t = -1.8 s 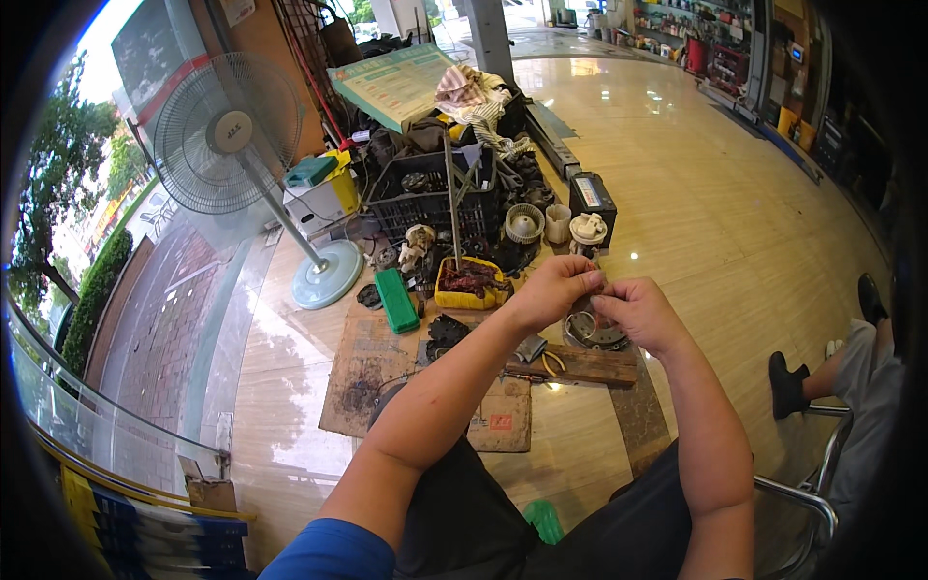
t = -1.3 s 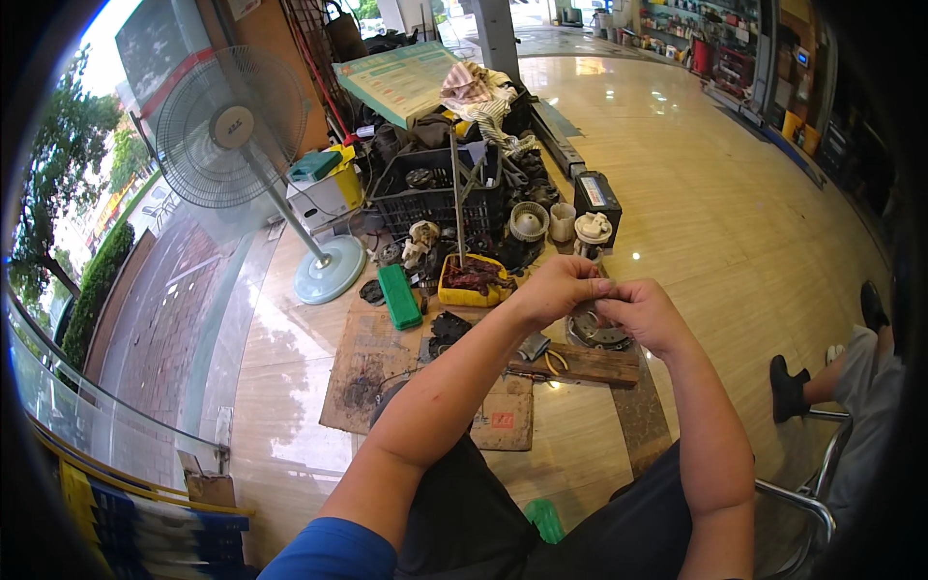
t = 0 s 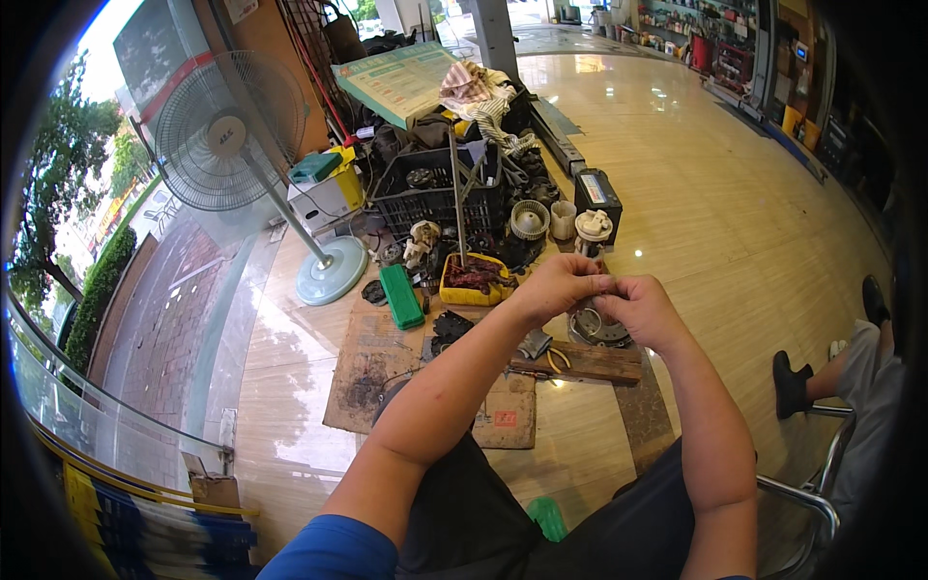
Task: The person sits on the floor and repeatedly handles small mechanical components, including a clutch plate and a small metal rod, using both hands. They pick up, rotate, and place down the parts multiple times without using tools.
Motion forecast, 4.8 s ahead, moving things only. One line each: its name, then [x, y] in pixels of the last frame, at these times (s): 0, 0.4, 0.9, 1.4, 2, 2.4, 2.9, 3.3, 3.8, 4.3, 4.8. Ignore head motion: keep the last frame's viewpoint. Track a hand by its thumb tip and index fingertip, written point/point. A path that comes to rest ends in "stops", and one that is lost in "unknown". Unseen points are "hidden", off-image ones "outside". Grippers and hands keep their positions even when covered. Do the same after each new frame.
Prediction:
small thin metal rod: [606, 281] [607, 282] [604, 283] [603, 283] [600, 283] [595, 277] [595, 280] [598, 274] [600, 278] [616, 278] [606, 257]
left hand: [611, 279]/[600, 288] [610, 289]/[604, 296] [608, 274]/[601, 287] [608, 281]/[597, 291] [607, 275]/[600, 287] [591, 260]/[585, 276] [598, 269]/[590, 283] [595, 257]/[595, 270] [602, 269]/[599, 281] [614, 278]/[612, 283] [613, 271]/[608, 279]
right hand: [594, 301]/[594, 301] [594, 309]/[594, 315] [590, 302]/[590, 307] [588, 299]/[589, 307] [591, 295]/[593, 305] [610, 273]/[601, 294] [595, 299]/[593, 306] [598, 289]/[595, 295] [598, 289]/[594, 297] [615, 288]/[620, 300] [611, 283]/[611, 291]

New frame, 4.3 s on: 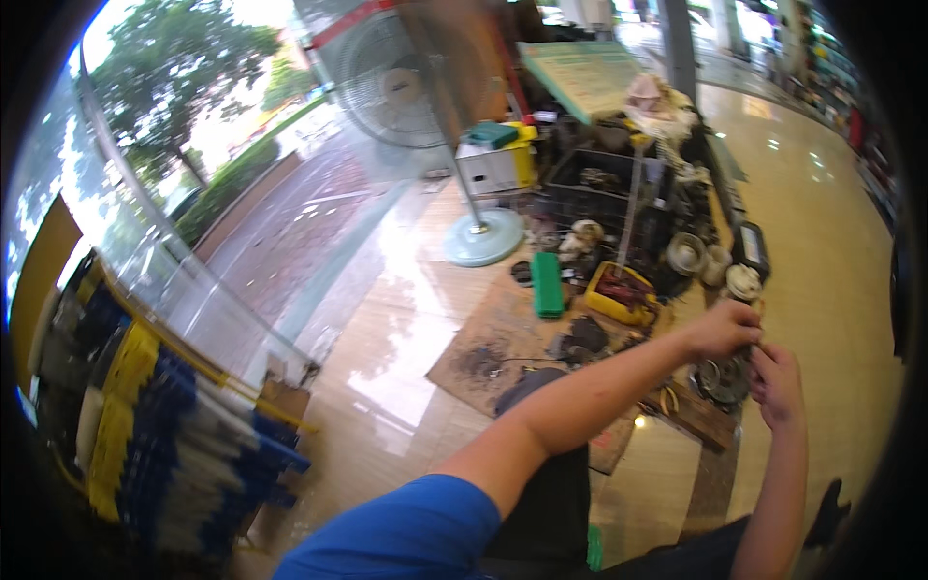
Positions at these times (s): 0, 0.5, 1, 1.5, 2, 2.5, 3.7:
small thin metal rod: [758, 338] [756, 315] [759, 320] [758, 321] [748, 313] [679, 338] [694, 421]
left hand: [757, 338]/[753, 342] [759, 330]/[753, 337] [761, 336]/[753, 340] [760, 334]/[751, 341] [745, 336]/[735, 339] [671, 357]/[669, 352] [685, 423]/[687, 426]
right hand: [755, 348]/[755, 360] [752, 341]/[750, 349] [751, 350]/[749, 352] [749, 348]/[748, 349] [748, 341]/[742, 337] [673, 365]/[669, 357] [690, 439]/[701, 417]

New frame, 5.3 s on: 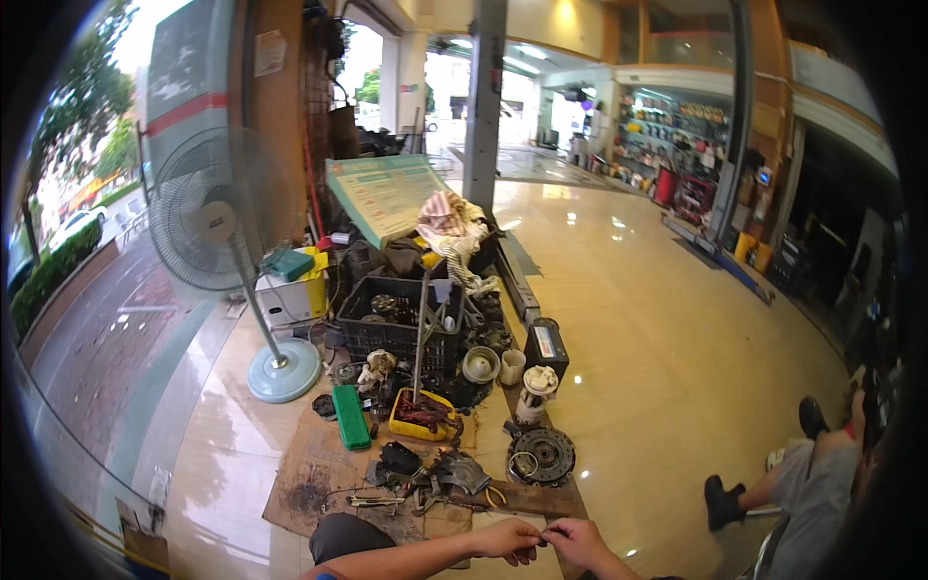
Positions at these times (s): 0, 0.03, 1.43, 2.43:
small thin metal rod: [544, 535] [545, 536] [540, 524] [547, 513]
left hand: [539, 542]/[538, 551] [540, 541]/[539, 550] [534, 531]/[538, 540] [544, 518]/[547, 526]
right hand: [544, 536]/[544, 533] [545, 536]/[546, 534] [541, 524]/[542, 522] [548, 515]/[550, 515]

